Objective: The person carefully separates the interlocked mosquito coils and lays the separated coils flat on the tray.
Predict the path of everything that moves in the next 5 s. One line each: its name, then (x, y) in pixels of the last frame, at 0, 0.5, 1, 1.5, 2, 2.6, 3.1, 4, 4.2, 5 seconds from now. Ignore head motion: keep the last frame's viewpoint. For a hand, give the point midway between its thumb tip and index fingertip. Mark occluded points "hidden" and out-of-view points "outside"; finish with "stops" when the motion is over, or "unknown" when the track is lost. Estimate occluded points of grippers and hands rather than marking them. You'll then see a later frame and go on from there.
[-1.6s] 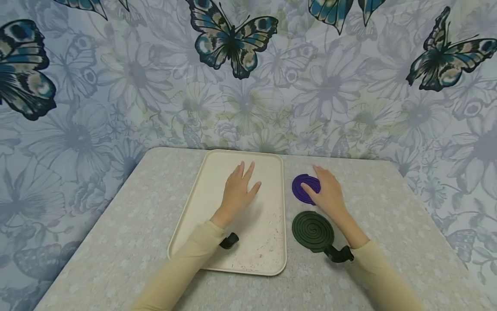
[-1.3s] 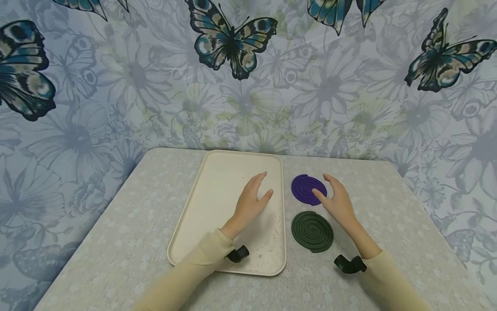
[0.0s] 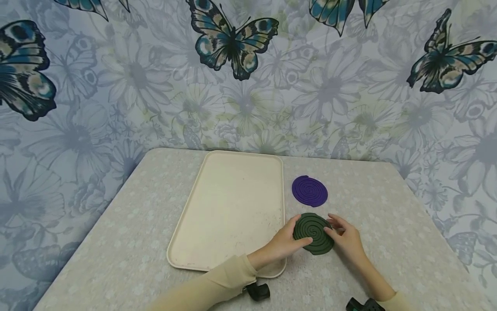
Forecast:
green mosquito coil: (314, 233) (315, 233) (311, 208) (289, 189) (282, 176) (279, 173) (275, 176) stops
green mosquito coil: (314, 233) (315, 233) (311, 208) (289, 189) (284, 176) (282, 172) (278, 176) (276, 175) (279, 173) (289, 173)
left hand: (299, 226) (301, 224) (286, 201) (264, 184) (272, 186) (268, 180) (268, 184) (267, 180) (266, 179) (257, 174)
right hand: (320, 220) (322, 219) (321, 198) (298, 184) (289, 170) (279, 174) (274, 179) (272, 176) (275, 175) (286, 176)

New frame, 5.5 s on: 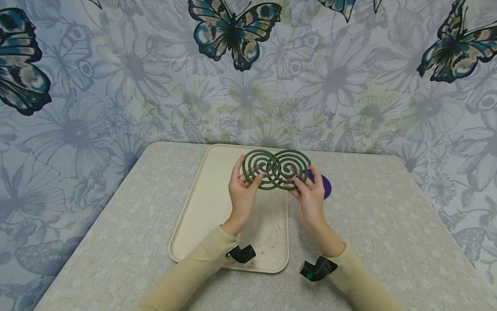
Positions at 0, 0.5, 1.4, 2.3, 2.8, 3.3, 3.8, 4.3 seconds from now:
green mosquito coil: (261, 169) (257, 166) (253, 170) (242, 164) (235, 160) (227, 160) (225, 166) (227, 169)
green mosquito coil: (291, 169) (287, 169) (290, 176) (293, 173) (294, 175) (292, 175) (290, 174) (280, 168)
left hand: (247, 164) (240, 162) (234, 162) (223, 159) (218, 157) (212, 157) (211, 162) (208, 163)

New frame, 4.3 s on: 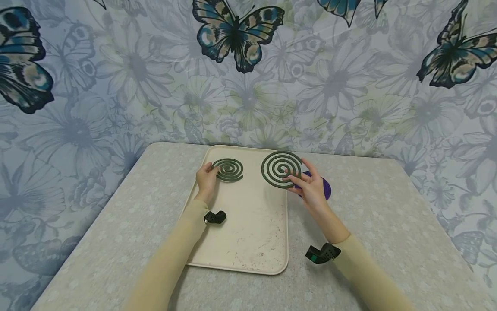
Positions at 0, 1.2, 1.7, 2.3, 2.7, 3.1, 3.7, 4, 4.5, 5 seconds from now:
green mosquito coil: (282, 169) (262, 165) (258, 168) stops
left hand: (209, 164) (214, 160) (227, 159) (251, 162) (262, 162) (273, 164) (288, 170) (291, 173) (295, 177) (296, 177)
right hand: (290, 166) (268, 162) (265, 164) (274, 165) (286, 164) (303, 165) (319, 171) (322, 176) (323, 180) (325, 183)

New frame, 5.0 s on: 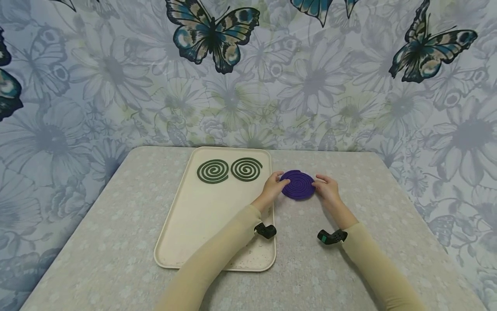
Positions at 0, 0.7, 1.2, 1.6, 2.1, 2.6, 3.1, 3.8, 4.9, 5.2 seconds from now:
purple mosquito coil: (297, 185) (297, 180) (285, 175) (274, 172) (262, 172) (256, 170) (256, 169) (251, 164) (237, 163) (236, 165)
purple mosquito coil: (297, 185) (297, 180) (285, 175) (274, 172) (262, 172) (257, 170) (264, 168) (263, 169) (269, 168) (269, 170)
left hand: (280, 175) (276, 173) (268, 175) (260, 175) (251, 176) (249, 176) (253, 178) (244, 172) (221, 163) (214, 162)
right hand: (308, 179) (308, 174) (295, 169) (284, 166) (273, 163) (261, 169) (261, 170) (263, 169) (274, 171) (275, 171)

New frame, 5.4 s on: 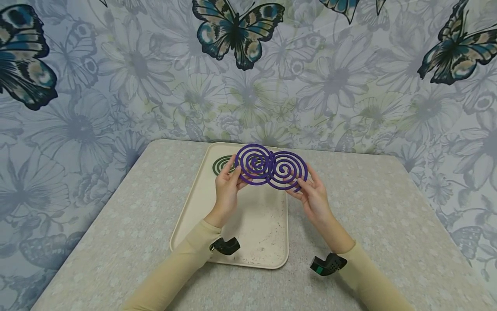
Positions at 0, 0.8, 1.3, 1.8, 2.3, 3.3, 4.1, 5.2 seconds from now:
purple mosquito coil: (255, 164) (251, 170) (250, 173) (250, 173) (248, 174) (233, 183) (220, 194) (217, 200)
purple mosquito coil: (287, 171) (286, 177) (287, 180) (287, 181) (291, 180) (288, 183) (284, 185) (269, 195)
left hand: (231, 160) (227, 163) (226, 163) (225, 165) (222, 165) (209, 173) (200, 181) (198, 179)
right hand: (296, 171) (296, 175) (299, 177) (297, 177) (301, 178) (299, 179) (294, 181) (276, 189)

